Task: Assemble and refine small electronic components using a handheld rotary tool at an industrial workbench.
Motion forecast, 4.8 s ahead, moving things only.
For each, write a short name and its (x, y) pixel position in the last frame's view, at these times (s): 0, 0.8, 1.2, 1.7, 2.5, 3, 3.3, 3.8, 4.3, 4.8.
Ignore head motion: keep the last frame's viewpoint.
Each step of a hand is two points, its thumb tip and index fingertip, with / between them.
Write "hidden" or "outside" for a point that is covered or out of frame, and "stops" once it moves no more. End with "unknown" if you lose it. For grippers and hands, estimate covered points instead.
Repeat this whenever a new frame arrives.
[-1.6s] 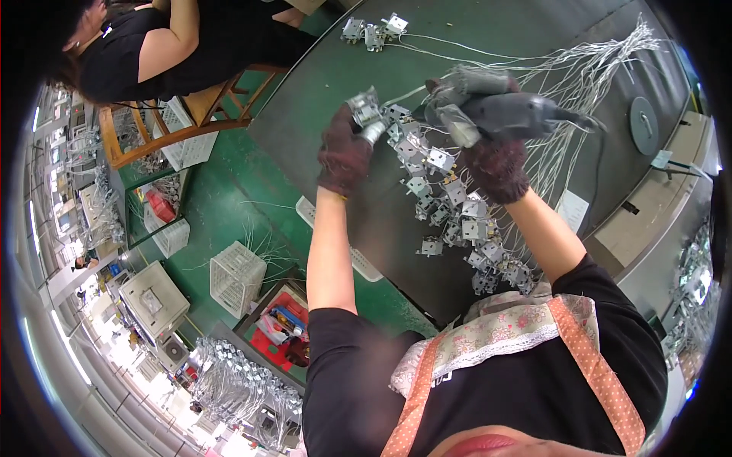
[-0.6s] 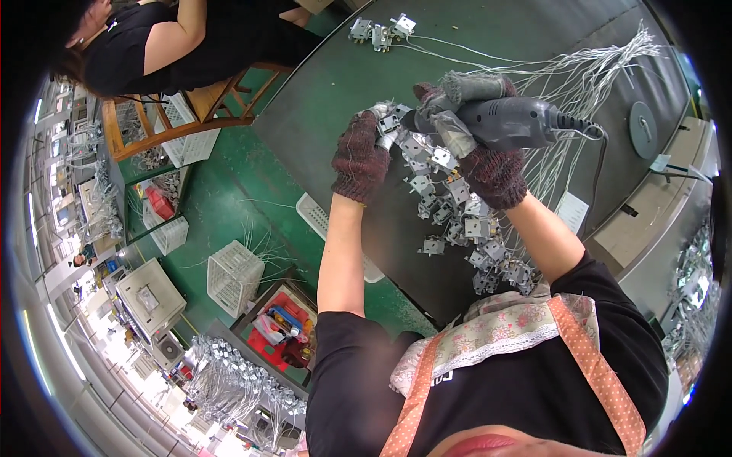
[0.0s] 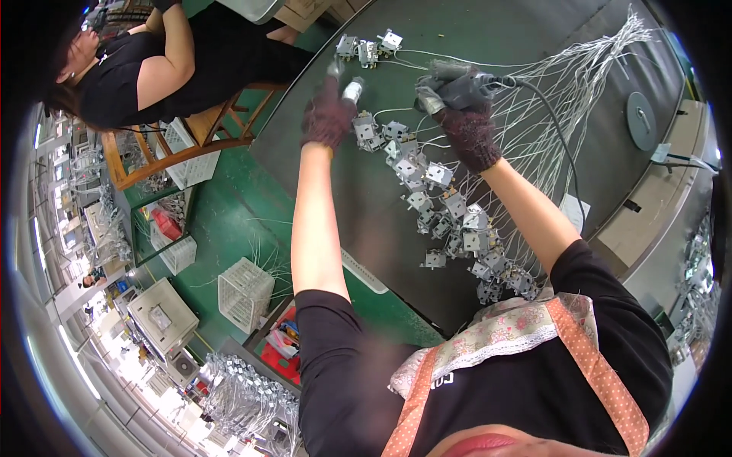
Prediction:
dark grey handheld rotary tool: (467, 91) (481, 92) (497, 102) (506, 127) (499, 186) (511, 181) (513, 179) (495, 133) (472, 138) (493, 177)
left hand: (368, 97)/(345, 71) (360, 110)/(334, 74) (395, 162)/(345, 145) (395, 147)/(368, 136) (410, 177)/(387, 160) (408, 175)/(386, 159) (410, 176)/(387, 163) (414, 186)/(393, 170) (387, 162)/(366, 151) (394, 178)/(375, 168)
right hand: (421, 96)/(433, 79) (434, 95)/(451, 70) (443, 108)/(457, 84) (449, 133)/(464, 98) (434, 192)/(455, 148) (449, 185)/(470, 142) (443, 183)/(470, 134) (431, 151)/(437, 121) (420, 152)/(429, 120) (423, 188)/(434, 148)

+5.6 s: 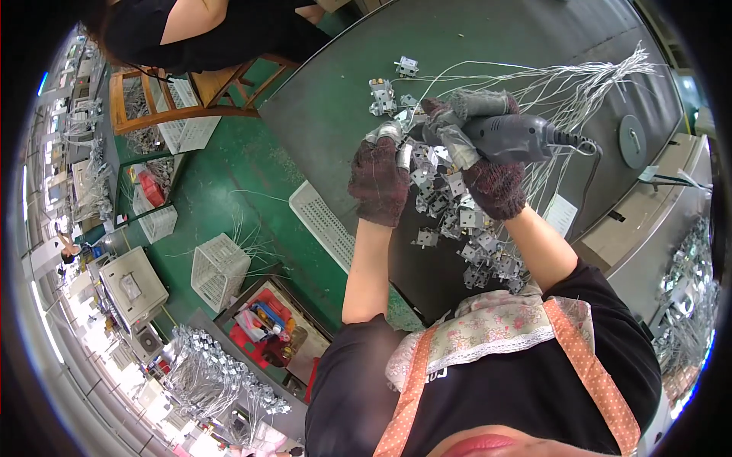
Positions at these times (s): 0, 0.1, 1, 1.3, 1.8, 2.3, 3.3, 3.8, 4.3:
dark grey handheld rotary tool: (503, 137) (502, 128) (499, 136) (545, 136) (534, 159) (528, 154) (590, 222) (594, 188) (579, 162)
large bundle of metal components with wires: (467, 197) (467, 197) (467, 197) (467, 197) (467, 197) (467, 197) (505, 148) (491, 98) (504, 125)
left hand: (402, 148)/(389, 134) (397, 147)/(386, 134) (417, 61)/(394, 47) (417, 84)/(423, 85) (428, 116)/(438, 118) (421, 117)/(429, 119) (585, 121)/(570, 58) (562, 94)/(558, 61) (587, 88)/(579, 69)
right hand: (447, 135)/(455, 107) (444, 129)/(450, 103) (457, 127)/(466, 110) (506, 111)/(521, 86) (492, 147)/(507, 112) (485, 146)/(496, 106) (627, 233)/(620, 207) (632, 186)/(624, 182) (595, 152)/(599, 164)

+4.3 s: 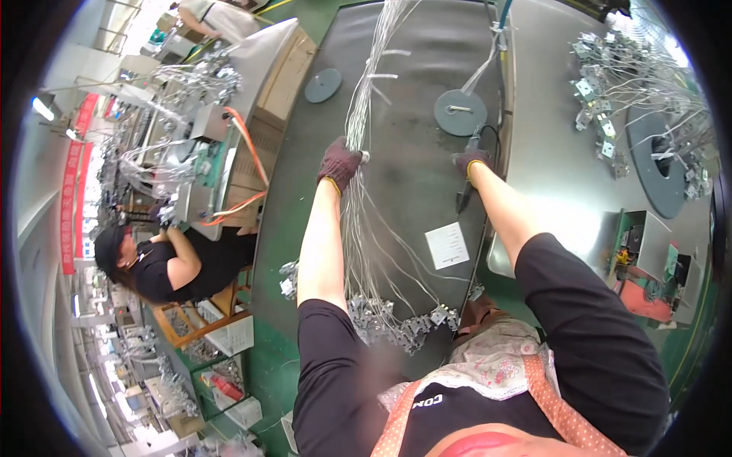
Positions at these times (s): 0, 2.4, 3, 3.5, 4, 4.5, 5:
large bundle of metal components with wires: (360, 228) outside outside outside outside (474, 439) (496, 452)
left hand: (366, 154)/(356, 146) outside/(161, 453) unknown

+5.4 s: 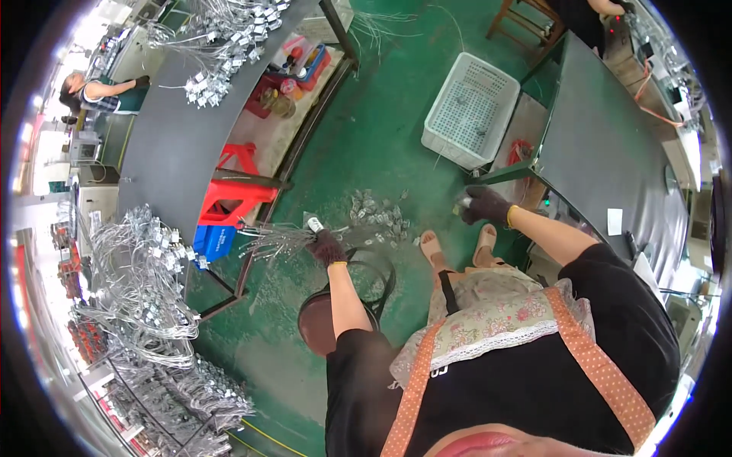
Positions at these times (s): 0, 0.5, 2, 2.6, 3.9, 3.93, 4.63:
large bundle of metal components with wires: (337, 232) (356, 220) (356, 220) (356, 220) hidden hidden hidden
dark knitted work glove: hidden hidden (585, 242) (590, 240) (614, 159) (614, 159) hidden
left hand: (317, 225)/(313, 225) (417, 248)/(414, 239) (571, 202)/(564, 198) (580, 192)/(577, 183) (446, 72)/(430, 59) (433, 66)/(418, 54) outside
right hand: (462, 200)/(460, 204) (453, 237)/(454, 231) (543, 238)/(535, 227) (571, 235)/(563, 225) (524, 145)/(525, 139) (506, 137)/(507, 131) outside

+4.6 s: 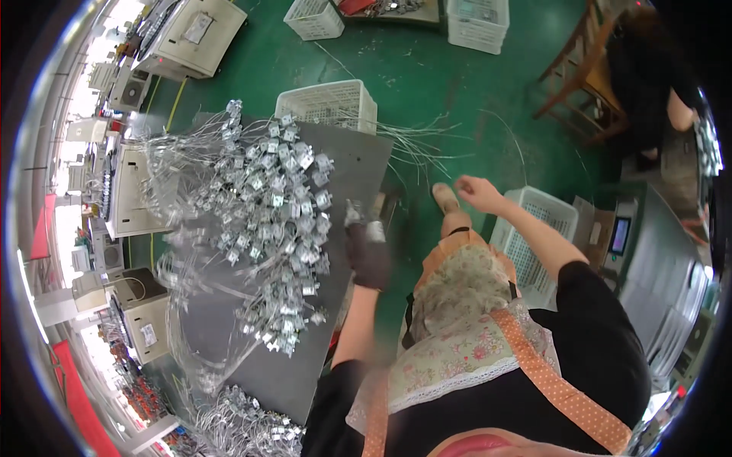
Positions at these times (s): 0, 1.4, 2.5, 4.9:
small bundle of metal components with wires: (383, 131) (357, 151) (398, 59) (612, 296)
left hand: (379, 227)/(362, 214) (450, 238)/(449, 241) (378, 12)/(375, 3) (620, 328)/(623, 330)
right hand: (456, 192)/(454, 184) (373, 161)/(379, 159) outside (643, 345)/(640, 341)

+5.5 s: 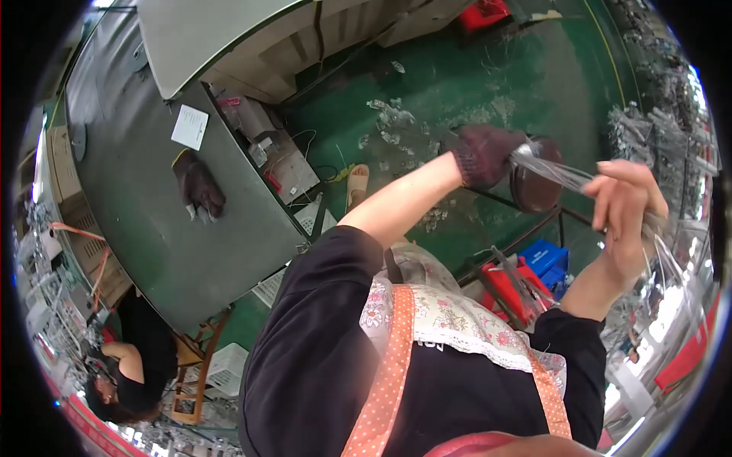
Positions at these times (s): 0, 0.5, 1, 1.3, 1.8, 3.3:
small bundle of metal components with wires: (469, 149) (429, 120) (431, 137) (460, 146) (475, 166) (428, 124)
left hand: (515, 162)/(526, 148) (464, 137)/(458, 128) (475, 146)/(469, 138) (541, 187)/(539, 168) (586, 203)/(593, 185) (497, 162)/(494, 148)
right hand: (635, 193)/(616, 159) (518, 150)/(559, 127) (532, 160)/(541, 118) (587, 156)/(590, 148) (671, 252)/(657, 254) (498, 137)/(515, 101)

